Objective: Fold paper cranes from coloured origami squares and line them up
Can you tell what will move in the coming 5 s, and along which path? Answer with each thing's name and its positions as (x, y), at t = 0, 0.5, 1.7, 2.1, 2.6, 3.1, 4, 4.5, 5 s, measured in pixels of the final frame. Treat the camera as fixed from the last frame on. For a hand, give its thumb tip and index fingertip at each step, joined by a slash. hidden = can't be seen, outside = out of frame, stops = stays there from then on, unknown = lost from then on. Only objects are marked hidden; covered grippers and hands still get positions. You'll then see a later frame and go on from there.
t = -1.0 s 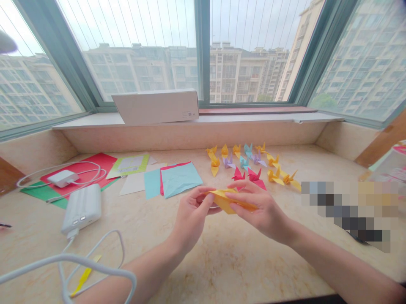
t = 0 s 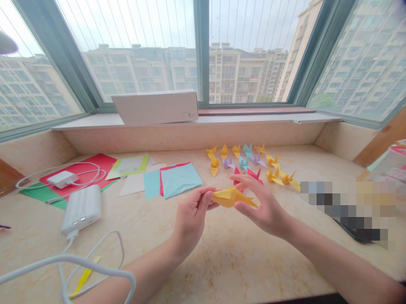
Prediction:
partly folded yellow origami paper: (230, 198) (230, 203) (229, 208) (229, 198) (230, 196) (228, 192) (224, 201) (227, 207) (228, 207)
left hand: (212, 192)/(217, 191) (215, 195)/(220, 197) (221, 200)/(223, 212) (218, 194)/(218, 210) (218, 192)/(219, 198) (212, 186)/(215, 192) (226, 201)/(227, 200) (229, 204)/(234, 205) (228, 202)/(235, 210)
right hand: (234, 204)/(231, 179) (232, 198)/(228, 200) (233, 201)/(228, 199) (233, 196)/(231, 196) (234, 195)/(233, 196) (235, 192)/(232, 193) (228, 204)/(225, 203) (231, 200)/(229, 198) (235, 198)/(229, 196)

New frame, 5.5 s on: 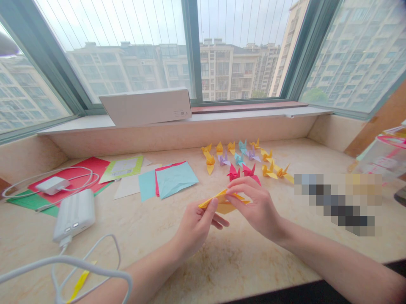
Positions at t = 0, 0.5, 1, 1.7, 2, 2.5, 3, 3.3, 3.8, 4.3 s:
left hand: (222, 199)/(230, 207) (223, 201)/(226, 203) (219, 198)/(224, 200) (219, 196)/(223, 197) (219, 197)/(223, 199) (221, 198)/(225, 201) (217, 194)/(222, 202) (216, 193)/(220, 201) (214, 190)/(217, 201) (211, 189)/(213, 205)
right hand: (229, 196)/(227, 196) (227, 201)/(223, 199) (230, 200)/(222, 202) (228, 200)/(221, 199) (226, 197)/(222, 190) (226, 192)/(220, 190) (225, 194)/(220, 196) (226, 193)/(221, 193) (227, 194)/(223, 192) (229, 193)/(226, 191)

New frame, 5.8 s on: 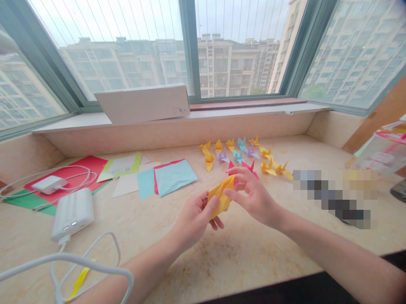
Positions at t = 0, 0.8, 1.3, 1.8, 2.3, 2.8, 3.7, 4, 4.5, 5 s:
left hand: (221, 196)/(223, 202) (221, 196)/(220, 208) (224, 205)/(224, 214) (224, 201)/(224, 206) (223, 203)/(224, 203) (222, 195)/(225, 205) (226, 201)/(228, 211) (225, 206)/(228, 214) (223, 207)/(224, 217) (219, 206)/(227, 189)
right hand: (227, 192)/(227, 174) (226, 208)/(221, 206) (224, 202)/(228, 205) (227, 195)/(227, 197) (226, 193)/(229, 185) (226, 195)/(224, 191) (228, 201)/(224, 204) (228, 198)/(228, 201) (232, 195)/(226, 197) (225, 199)/(227, 199)

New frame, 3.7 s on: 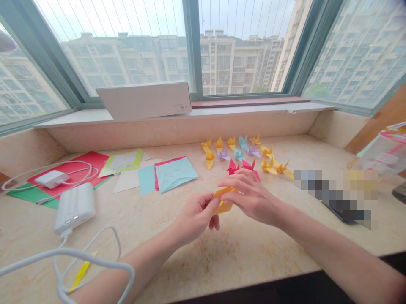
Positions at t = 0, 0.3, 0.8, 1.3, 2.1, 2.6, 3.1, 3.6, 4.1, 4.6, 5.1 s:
partly folded yellow origami paper: (223, 200) (222, 199) (226, 195) (224, 196) (222, 198) (217, 193) (222, 193) (219, 189) (218, 192) (220, 199) (216, 198)
left hand: (225, 199)/(228, 209) (225, 204)/(228, 211) (223, 204)/(224, 214) (219, 204)/(227, 187) (216, 197)/(220, 201) (215, 189)/(215, 187) (222, 196)/(223, 189) (219, 192)/(212, 183) (218, 190)/(217, 186) (225, 198)/(230, 195) (217, 190)/(226, 195)
right hand: (228, 198)/(224, 202) (228, 196)/(228, 199) (232, 193)/(226, 195) (225, 196)/(227, 197) (225, 194)/(227, 197) (226, 196)/(222, 184) (227, 188)/(228, 191) (225, 186)/(224, 194) (224, 193)/(222, 190) (225, 193)/(225, 193) (227, 199)/(218, 197)

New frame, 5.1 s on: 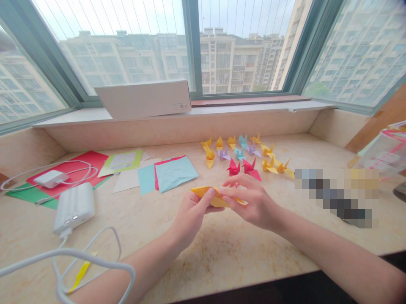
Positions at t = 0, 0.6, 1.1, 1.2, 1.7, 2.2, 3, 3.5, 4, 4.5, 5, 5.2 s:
partly folded yellow origami paper: (217, 198) (218, 196) (220, 200) (220, 200) (220, 200) (217, 192) (221, 188) (222, 193) (217, 193) (219, 189) (219, 189) (222, 193)
left hand: (218, 190)/(227, 194) (221, 191)/(227, 193) (219, 192)/(225, 197) (219, 191)/(226, 196) (221, 193)/(229, 198) (214, 186)/(222, 188) (215, 186)/(218, 184) (221, 192)/(218, 193) (225, 198)/(225, 188) (218, 189)/(215, 180) (223, 191)/(228, 195) (226, 196)/(230, 200)
right hand: (228, 199)/(219, 196) (226, 194)/(221, 195) (224, 194)/(223, 195) (225, 192)/(222, 194) (225, 190)/(227, 198) (224, 210)/(216, 205) (232, 193)/(223, 194) (227, 201)/(226, 201) (228, 196)/(231, 197) (231, 193)/(230, 193) (227, 202)/(228, 197) (228, 198)/(226, 186)

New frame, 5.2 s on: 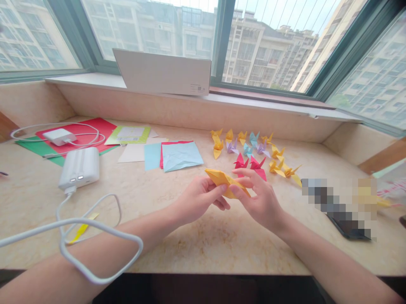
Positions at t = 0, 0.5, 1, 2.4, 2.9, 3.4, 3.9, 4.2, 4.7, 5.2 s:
partly folded yellow origami paper: (226, 183) (232, 180) (231, 183) (227, 178) (227, 174) (227, 169) (227, 169) (230, 173) (230, 175) (229, 179)
left hand: (232, 186)/(234, 192) (231, 194)/(221, 159) (228, 194)/(233, 193) (228, 185)/(221, 179) (227, 180)/(217, 157) (228, 184)/(224, 178) (226, 180)/(222, 181) (222, 171)/(211, 156) (230, 181)/(224, 168) (227, 181)/(225, 177)
right hand: (231, 189)/(231, 177) (236, 180)/(235, 180) (234, 186)/(231, 186) (232, 188)/(223, 174) (235, 184)/(234, 165) (238, 181)/(235, 180) (237, 177)/(235, 178) (240, 175)/(239, 178) (235, 183)/(235, 184) (235, 185)/(236, 184)

